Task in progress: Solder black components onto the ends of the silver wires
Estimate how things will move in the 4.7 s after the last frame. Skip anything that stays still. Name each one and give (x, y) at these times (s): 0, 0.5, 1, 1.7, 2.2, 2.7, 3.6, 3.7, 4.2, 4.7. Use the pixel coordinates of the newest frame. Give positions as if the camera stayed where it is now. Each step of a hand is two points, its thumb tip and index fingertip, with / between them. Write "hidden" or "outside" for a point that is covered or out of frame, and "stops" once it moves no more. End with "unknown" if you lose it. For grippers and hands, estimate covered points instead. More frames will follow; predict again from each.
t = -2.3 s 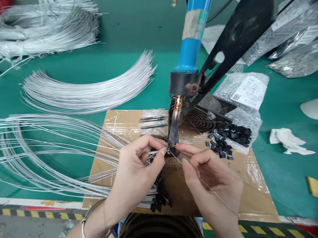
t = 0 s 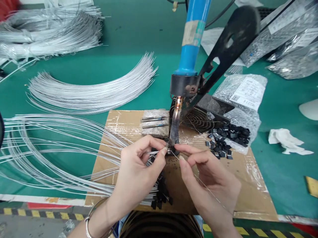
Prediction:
thin solder wire: (203, 183) (202, 183) (200, 183) (198, 183) stops
right hand: (182, 159)/(186, 172) (181, 160)/(185, 171) (181, 161)/(184, 170) (179, 162)/(182, 169) (179, 163)/(181, 168) (179, 163)/(180, 168) (178, 164)/(180, 167) (179, 164)/(180, 168) (177, 164)/(179, 166) (179, 161)/(180, 167)

